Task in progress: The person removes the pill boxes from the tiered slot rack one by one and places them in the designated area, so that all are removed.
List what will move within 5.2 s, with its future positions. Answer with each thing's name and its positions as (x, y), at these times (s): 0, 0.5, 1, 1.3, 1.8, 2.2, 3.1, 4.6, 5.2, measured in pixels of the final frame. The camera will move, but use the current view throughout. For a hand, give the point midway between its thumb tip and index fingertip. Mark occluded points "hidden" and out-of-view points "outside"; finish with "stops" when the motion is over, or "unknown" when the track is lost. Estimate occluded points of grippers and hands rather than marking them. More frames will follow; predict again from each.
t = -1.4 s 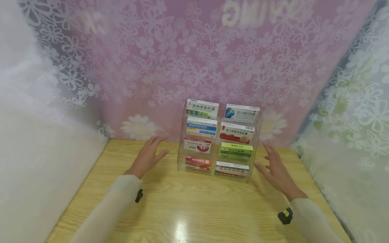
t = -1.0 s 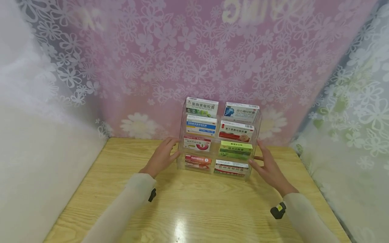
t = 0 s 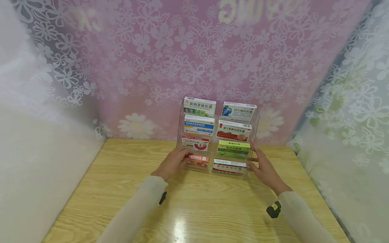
red pill box with figure illustration: (197, 162) (184, 151) (159, 172) (147, 181) (144, 182) (145, 181) (148, 178) stops
left hand: (196, 156) (181, 148) (158, 165) (148, 172) (147, 174) (148, 175) (165, 160) (225, 157) (224, 160)

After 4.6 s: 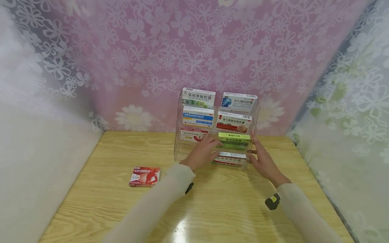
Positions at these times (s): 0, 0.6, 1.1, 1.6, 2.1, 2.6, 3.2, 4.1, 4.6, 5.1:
white pill box with green and magenta trim: (230, 159) (230, 158) (211, 150) (185, 165) (177, 175) (174, 176) stops
left hand: (225, 150) (224, 153) (205, 145) (180, 158) (172, 165) (171, 167) (170, 169) (190, 132) (193, 131) (194, 131)

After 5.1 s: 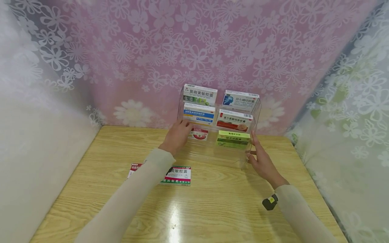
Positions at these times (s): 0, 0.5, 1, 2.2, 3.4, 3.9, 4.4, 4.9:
white pill box with red swirl: (196, 134) (200, 131) (181, 125) (137, 193) stops
left hand: (194, 129) (198, 126) (178, 121) (138, 184) (142, 178) (147, 164) (186, 144) (217, 135)

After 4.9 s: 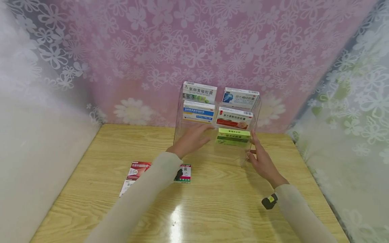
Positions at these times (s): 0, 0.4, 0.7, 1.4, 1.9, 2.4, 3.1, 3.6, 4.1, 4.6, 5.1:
lime green pill box: (233, 137) (233, 137) (234, 138) (212, 128) (180, 138) (167, 165) (173, 192) stops
left hand: (217, 133) (225, 131) (229, 132) (205, 123) (173, 133) (160, 157) (167, 180) (165, 180) (164, 181) (168, 181) (168, 176)

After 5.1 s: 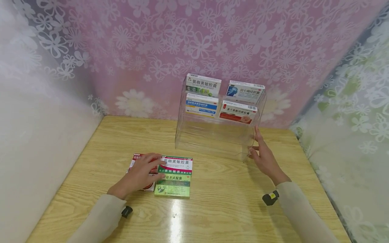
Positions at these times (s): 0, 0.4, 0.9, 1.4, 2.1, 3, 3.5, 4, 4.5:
white pill box with blue and yellow stripes: (201, 105) (201, 105) (201, 105) (201, 105) (206, 103) (216, 139) (213, 164) (208, 167) (208, 167)
left hand: (170, 170) (175, 141) (190, 107) (201, 103) (201, 98) (211, 134) (209, 155) (206, 158) (204, 159)

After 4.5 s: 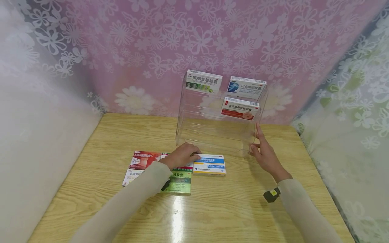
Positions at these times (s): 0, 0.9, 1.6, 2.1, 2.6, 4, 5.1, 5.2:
white pill box with red lower band: (240, 109) (240, 109) (240, 109) (239, 109) (231, 105) (211, 184) stops
left hand: (205, 156) (207, 119) (233, 102) (233, 103) (222, 100) (204, 176) stops

